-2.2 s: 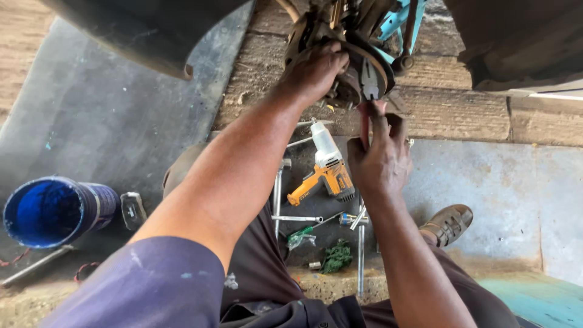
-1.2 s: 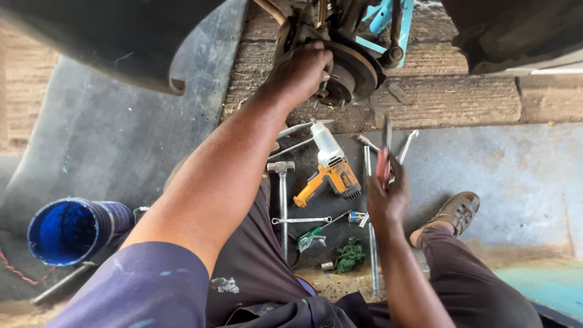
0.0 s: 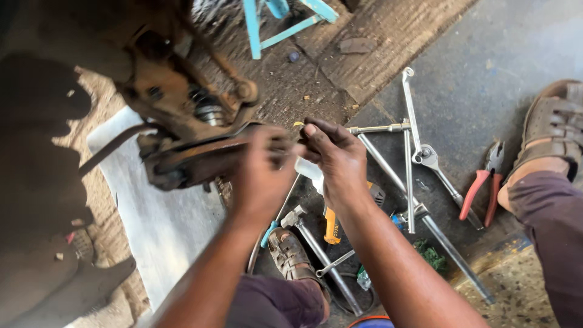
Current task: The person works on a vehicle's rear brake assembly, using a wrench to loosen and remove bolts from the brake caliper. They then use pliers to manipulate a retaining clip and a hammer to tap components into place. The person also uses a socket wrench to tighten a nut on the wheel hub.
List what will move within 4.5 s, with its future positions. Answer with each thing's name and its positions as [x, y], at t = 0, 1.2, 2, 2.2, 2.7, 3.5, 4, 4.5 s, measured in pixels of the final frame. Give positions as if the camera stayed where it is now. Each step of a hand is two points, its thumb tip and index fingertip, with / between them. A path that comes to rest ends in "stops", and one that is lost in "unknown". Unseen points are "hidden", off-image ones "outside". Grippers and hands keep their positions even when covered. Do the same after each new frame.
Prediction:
red-handled pliers: [485, 182] [485, 182] [485, 182] [485, 182] [485, 182] [485, 182] [488, 197] [400, 94]
rusty brake disc and hub assembly: [214, 157] [238, 150] [231, 158] [223, 165] [238, 157] [239, 147] [224, 176] [219, 169]
left hand: [294, 148]/[281, 135] [224, 162]/[202, 126] [211, 172]/[190, 126] [201, 181]/[184, 133] [222, 171]/[198, 121] [262, 182]/[236, 141] [240, 169]/[207, 130] [243, 161]/[214, 123]
right hand: [311, 129]/[309, 121] [296, 107]/[300, 100] [296, 108]/[292, 105] [293, 108]/[291, 107] [292, 108]/[294, 113] [411, 182]/[440, 183] [464, 207]/[475, 219] [405, 136]/[391, 94]

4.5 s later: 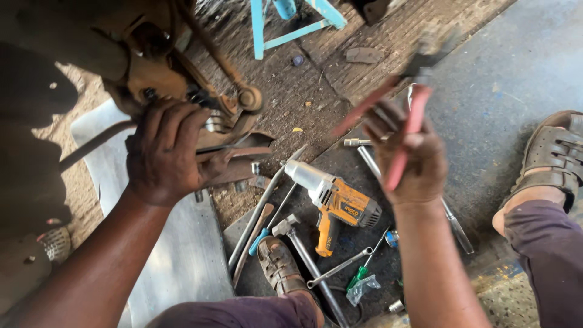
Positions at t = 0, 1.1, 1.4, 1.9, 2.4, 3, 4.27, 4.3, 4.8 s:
red-handled pliers: [405, 96] [370, 136] [352, 143] [299, 132] [309, 123] [283, 130] [295, 130] [301, 131] [317, 141]
rusty brake disc and hub assembly: [205, 162] [208, 163] [208, 162] [212, 160] [214, 160] [216, 159] [238, 148] [239, 150] [242, 148]
left hand: [232, 155]/[203, 111] [235, 155]/[205, 116] [233, 154]/[206, 117] [236, 152]/[207, 117] [238, 151]/[208, 116] [238, 152]/[207, 114] [230, 145]/[203, 114] [229, 146]/[202, 114] [256, 91]/[223, 54]
right hand: [406, 141]/[394, 95] [373, 152]/[360, 128] [335, 155]/[359, 145] [294, 156]/[306, 115] [292, 150]/[305, 112] [285, 151]/[301, 115] [281, 155]/[298, 117] [280, 156]/[299, 114] [325, 156]/[318, 134]

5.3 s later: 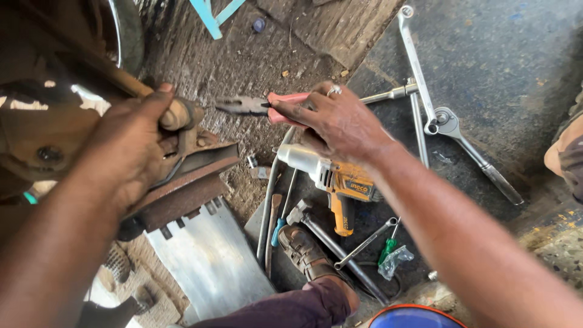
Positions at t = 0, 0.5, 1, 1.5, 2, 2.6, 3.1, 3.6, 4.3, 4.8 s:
red-handled pliers: [273, 107] [260, 82] [256, 87] [249, 79] [260, 124] [245, 135] [248, 139] [248, 135] [259, 148] [248, 148]
rusty brake disc and hub assembly: [173, 187] [173, 190] [173, 192] [174, 194] [177, 191] [180, 187] [182, 187] [175, 188] [182, 199] [181, 197]
left hand: [166, 89]/[184, 108] [164, 85]/[192, 107] [162, 87]/[197, 113] [166, 87]/[195, 113] [173, 80]/[177, 97] [177, 83]/[199, 103] [180, 84]/[193, 106] [175, 89]/[192, 103] [178, 96]/[168, 99] [176, 95]/[188, 111]
right hand: [300, 132]/[272, 103] [312, 111]/[264, 81] [309, 105]/[255, 64] [278, 63]/[263, 21] [271, 164]/[272, 103] [260, 176]/[265, 119] [263, 181]/[268, 130] [264, 178]/[271, 120] [266, 185]/[264, 131] [265, 181]/[247, 135]

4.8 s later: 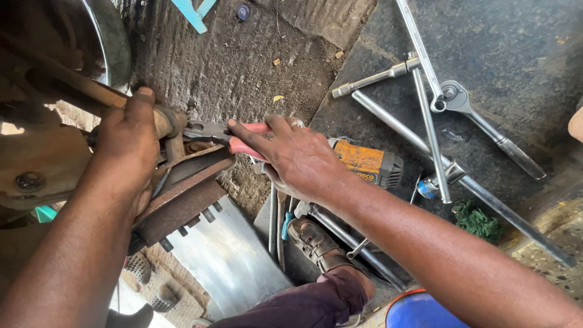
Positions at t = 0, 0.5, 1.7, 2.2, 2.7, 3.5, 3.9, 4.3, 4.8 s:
red-handled pliers: [233, 137] [228, 140] [253, 91] [251, 147] [247, 144] [238, 137] [237, 137] [236, 134] [233, 141]
rusty brake disc and hub assembly: [171, 196] [167, 194] [170, 187] [169, 183] stops
left hand: [146, 89]/[165, 104] [142, 87]/[174, 110] [146, 80]/[176, 105] [139, 75]/[165, 94] [149, 73]/[166, 90] [147, 74]/[173, 98] [149, 72]/[166, 86] [146, 68]/[152, 84] [146, 73]/[162, 92]
right hand: [257, 170]/[230, 124] [251, 171]/[234, 121] [279, 101]/[253, 54] [267, 159]/[258, 139] [263, 148]/[246, 149] [266, 123]/[215, 134] [270, 127]/[217, 130] [263, 129]/[221, 134] [256, 131]/[221, 154]

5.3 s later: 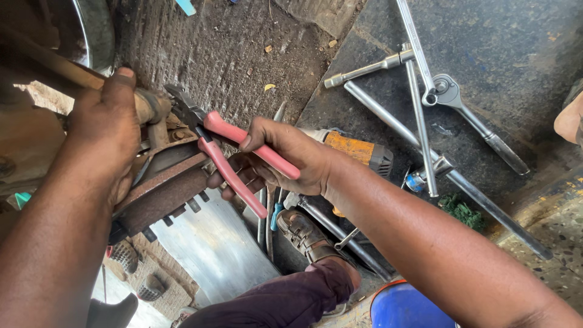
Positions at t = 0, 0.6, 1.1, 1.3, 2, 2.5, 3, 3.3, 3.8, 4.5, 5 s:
red-handled pliers: [222, 143] [225, 138] [227, 143] [225, 141] [239, 129] [231, 132] [229, 132] [241, 136] [345, 101] [336, 46] [336, 46]
left hand: [123, 68]/[137, 83] [124, 69]/[138, 88] [124, 73]/[147, 93] [125, 73]/[150, 95] [125, 70]/[139, 90] [131, 79]/[137, 96] [128, 68]/[135, 88] [124, 67]/[138, 85] [118, 62]/[152, 80] [122, 61]/[159, 92] [124, 63]/[157, 90]
right hand: [251, 142]/[218, 159] [254, 142]/[244, 157] [243, 147]/[232, 163] [229, 154]/[212, 130] [247, 109]/[219, 125] [240, 110]/[213, 128] [243, 115]/[218, 132] [259, 124]/[226, 130] [328, 141]/[343, 94] [170, 110]/[166, 81] [172, 106]/[178, 87]

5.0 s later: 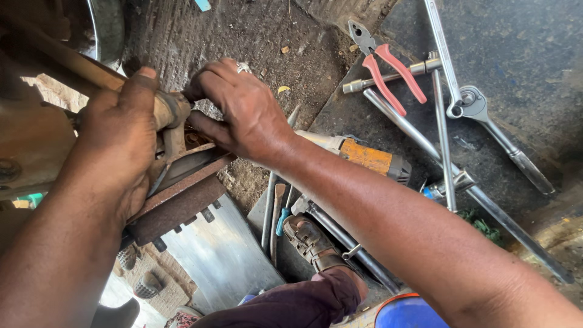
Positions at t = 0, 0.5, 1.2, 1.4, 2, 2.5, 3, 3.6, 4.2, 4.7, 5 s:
rusty brake disc and hub assembly: [171, 191] [171, 193] [164, 190] [163, 185] [167, 183] [162, 173] [150, 174] [152, 172] [155, 172] [154, 175] [133, 229]
left hand: [145, 68]/[177, 97] [144, 72]/[170, 97] [136, 62]/[138, 71] [129, 61]/[139, 68] [126, 63]/[136, 73] [129, 47]/[125, 59] [155, 47]/[136, 59] [141, 57]/[134, 79] [147, 60]/[162, 90] [148, 68]/[163, 88] [169, 157]/[121, 143]
right hand: [190, 113]/[198, 94] [192, 116]/[197, 98] [199, 115]/[195, 93] [276, 134]/[289, 132] [341, 152]/[356, 153] [331, 161]/[346, 162] outside/[350, 265] outside/[348, 313] outside/[347, 316] outside outside

